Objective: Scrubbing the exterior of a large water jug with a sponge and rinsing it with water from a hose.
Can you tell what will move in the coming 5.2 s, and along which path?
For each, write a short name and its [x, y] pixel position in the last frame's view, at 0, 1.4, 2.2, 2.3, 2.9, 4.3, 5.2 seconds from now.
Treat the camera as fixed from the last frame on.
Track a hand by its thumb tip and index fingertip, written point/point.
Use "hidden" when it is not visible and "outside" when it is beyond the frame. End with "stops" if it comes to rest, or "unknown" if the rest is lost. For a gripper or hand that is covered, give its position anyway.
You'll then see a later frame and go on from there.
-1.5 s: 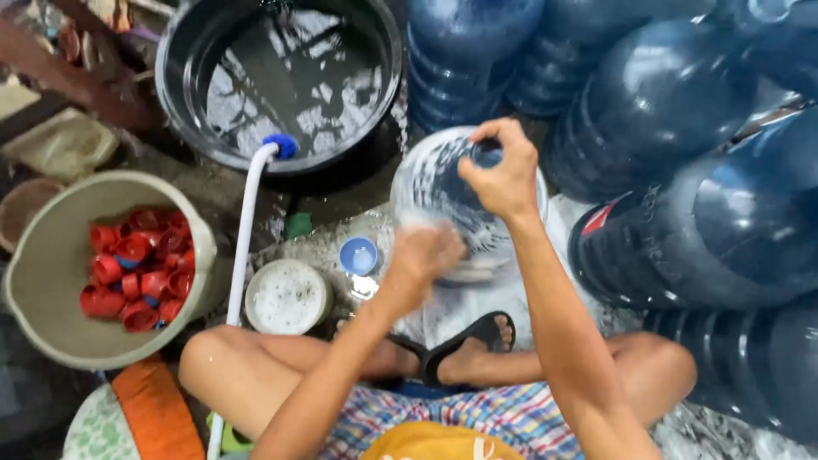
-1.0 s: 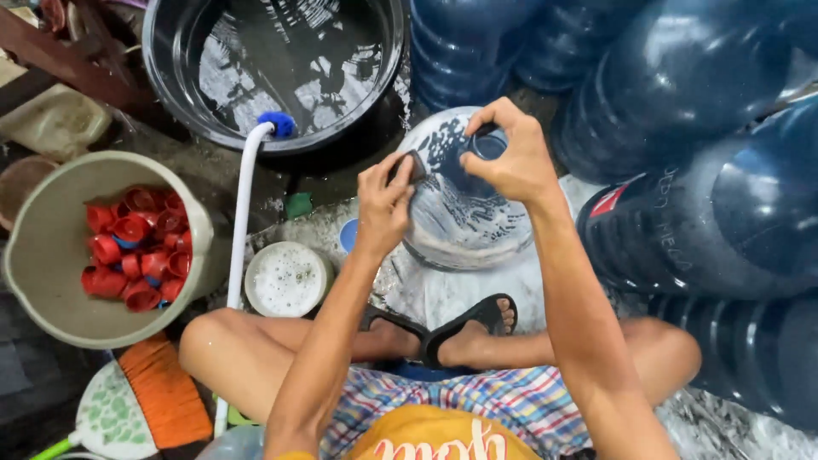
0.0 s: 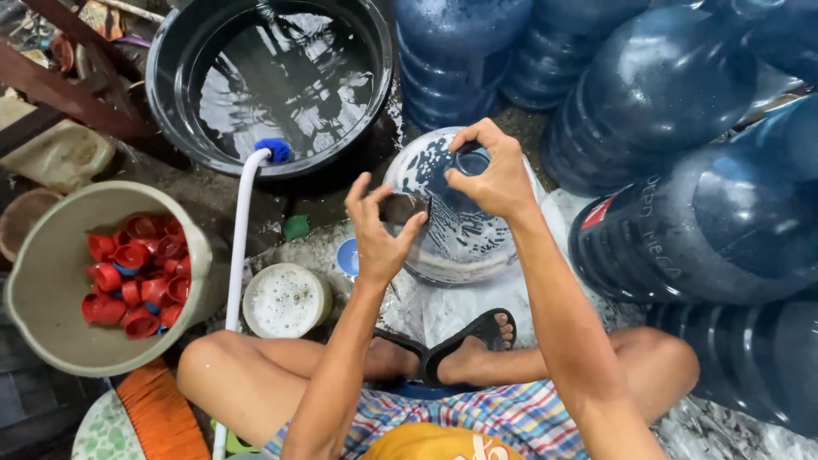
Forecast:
dark brown sponge: [403, 211] [436, 250] [428, 217] [455, 244] [450, 259] [431, 265] [451, 254]
left hand: [427, 218]/[392, 189] [463, 277]/[437, 219] [448, 226]/[419, 181] [473, 264]/[456, 207] [470, 285]/[459, 227] [455, 290]/[432, 230] [475, 276]/[443, 214]
right hand: [449, 177]/[453, 152] [451, 177]/[454, 155] [448, 174]/[452, 152] [448, 175]/[452, 152] [448, 175]/[452, 151] [448, 174]/[453, 170] [439, 189]/[447, 185]

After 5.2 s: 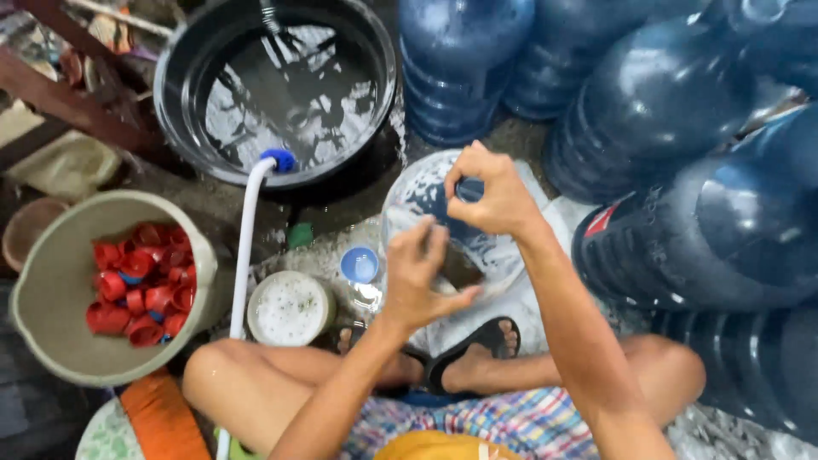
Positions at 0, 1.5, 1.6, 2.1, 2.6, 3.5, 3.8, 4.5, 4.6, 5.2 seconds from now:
soapy blue water jug: [458, 222] [448, 217] [455, 220] [448, 220] [447, 220] [450, 213] [454, 208] [455, 209] [455, 206] [466, 208]
dark brown sponge: [455, 266] [447, 277] [404, 233] [445, 267] [389, 223] [377, 238] [379, 232] [397, 264] [418, 277] [421, 273]
left hand: [480, 288]/[448, 227] [467, 307]/[458, 250] [429, 243]/[407, 210] [465, 292]/[449, 235] [416, 229]/[372, 195] [402, 242]/[363, 225] [393, 226]/[369, 222] [404, 267]/[395, 263] [445, 280]/[401, 267] [452, 286]/[398, 247]
right hand: [443, 201]/[451, 197] [443, 190]/[456, 163] [444, 202]/[448, 172] [442, 204]/[447, 176] [441, 198]/[444, 170] [446, 177]/[453, 160] [462, 160]/[475, 144] [459, 164]/[472, 148] [459, 163]/[472, 147] [464, 169]/[481, 149]

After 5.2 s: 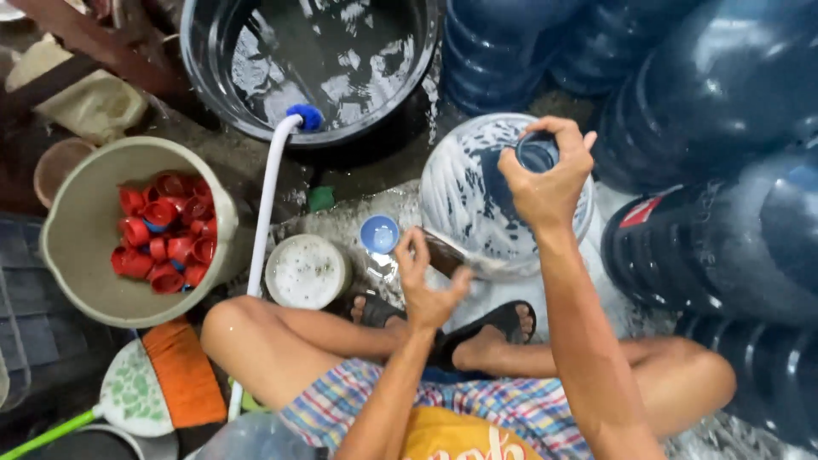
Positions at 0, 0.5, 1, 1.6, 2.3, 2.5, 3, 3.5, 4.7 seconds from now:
dark brown sponge: [444, 257] [428, 212] [425, 201] [436, 210] [425, 204] [435, 217] [439, 216] [449, 220] [476, 249]
left hand: [474, 274]/[422, 228] [456, 222]/[410, 185] [450, 222]/[413, 176] [463, 222]/[433, 184] [452, 216]/[410, 179] [465, 227]/[431, 178] [468, 232]/[435, 190] [477, 240]/[453, 189] [510, 266]/[463, 211]

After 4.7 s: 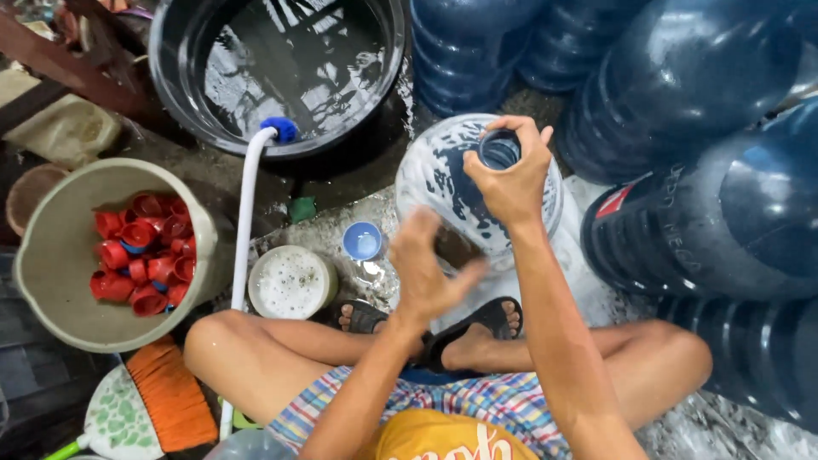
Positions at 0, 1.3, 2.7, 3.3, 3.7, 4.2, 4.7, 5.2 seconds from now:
dark brown sponge: [454, 249] [404, 257] [428, 267] [434, 240] [482, 269] [418, 192] [467, 261] [408, 206]
left hand: [488, 264]/[437, 213] [445, 266]/[377, 248] [457, 275]/[394, 253] [473, 252]/[400, 212] [500, 298]/[485, 236] [452, 203]/[393, 160] [485, 295]/[469, 234] [437, 216]/[385, 169]
right hand: [467, 154]/[488, 133] [471, 152]/[492, 131] [472, 168]/[488, 139] [474, 167]/[489, 139] [477, 172]/[491, 147] [483, 157]/[511, 120] [478, 178]/[492, 145] [479, 171]/[492, 142]

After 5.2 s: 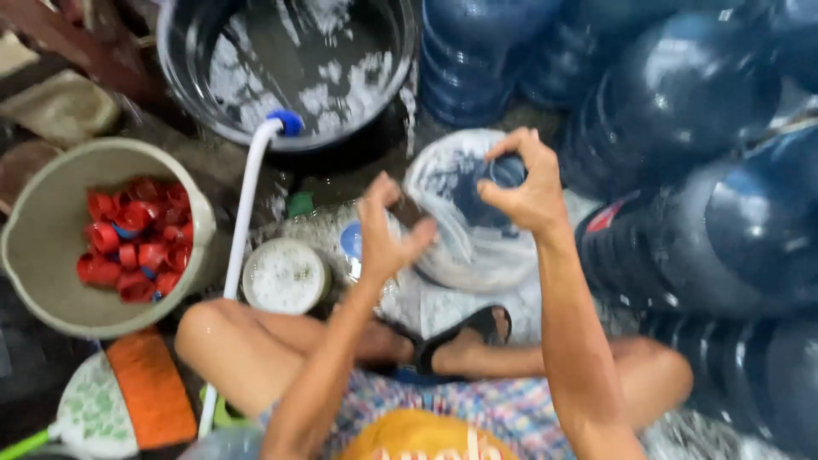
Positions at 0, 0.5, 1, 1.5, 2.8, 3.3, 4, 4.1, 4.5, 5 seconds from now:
soapy blue water jug: [478, 210] [469, 212] [463, 209] [469, 213] [470, 210] [459, 206] stops
dark brown sponge: [408, 213] [425, 271] [393, 234] [455, 294] [466, 262] [404, 197] [393, 218] [428, 257] [422, 270] [382, 217]
left hand: [436, 225]/[388, 176] [463, 286]/[401, 248] [405, 231]/[378, 231] [477, 298]/[437, 288] [486, 290]/[473, 240] [431, 208]/[393, 175] [424, 224]/[372, 186] [457, 280]/[424, 233] [445, 272]/[403, 260] [400, 214]/[369, 210]
right hand: [479, 184]/[493, 158] [482, 184]/[492, 162] [477, 177]/[485, 153] [481, 179]/[487, 156] [479, 185]/[481, 153] [461, 174]/[467, 151] [464, 173]/[468, 152] [466, 173]/[471, 150] [472, 169]/[478, 148] [467, 170]/[472, 146]

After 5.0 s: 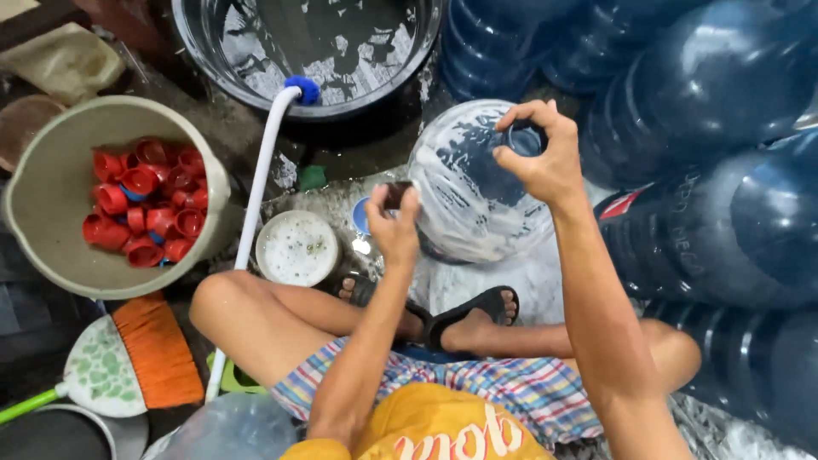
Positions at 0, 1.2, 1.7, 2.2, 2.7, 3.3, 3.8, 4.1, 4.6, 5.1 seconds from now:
dark brown sponge: [397, 195] [432, 172] [471, 241] [397, 177] [411, 222] [414, 181] [481, 247] [441, 232] [404, 206] [413, 207]
left hand: [417, 194]/[384, 187] [464, 203]/[440, 165] [492, 272]/[478, 223] [419, 175]/[391, 165] [434, 213]/[401, 209] [445, 184]/[402, 167] [502, 273]/[485, 227] [461, 236]/[431, 203] [414, 197]/[392, 196] [439, 209]/[407, 197]
right hand: [495, 151]/[503, 127] [497, 159]/[521, 126] [499, 162]/[523, 132] [498, 160]/[517, 130] [502, 159]/[519, 124] [499, 157]/[519, 129] [503, 157]/[528, 120] [507, 138]/[532, 118] stops

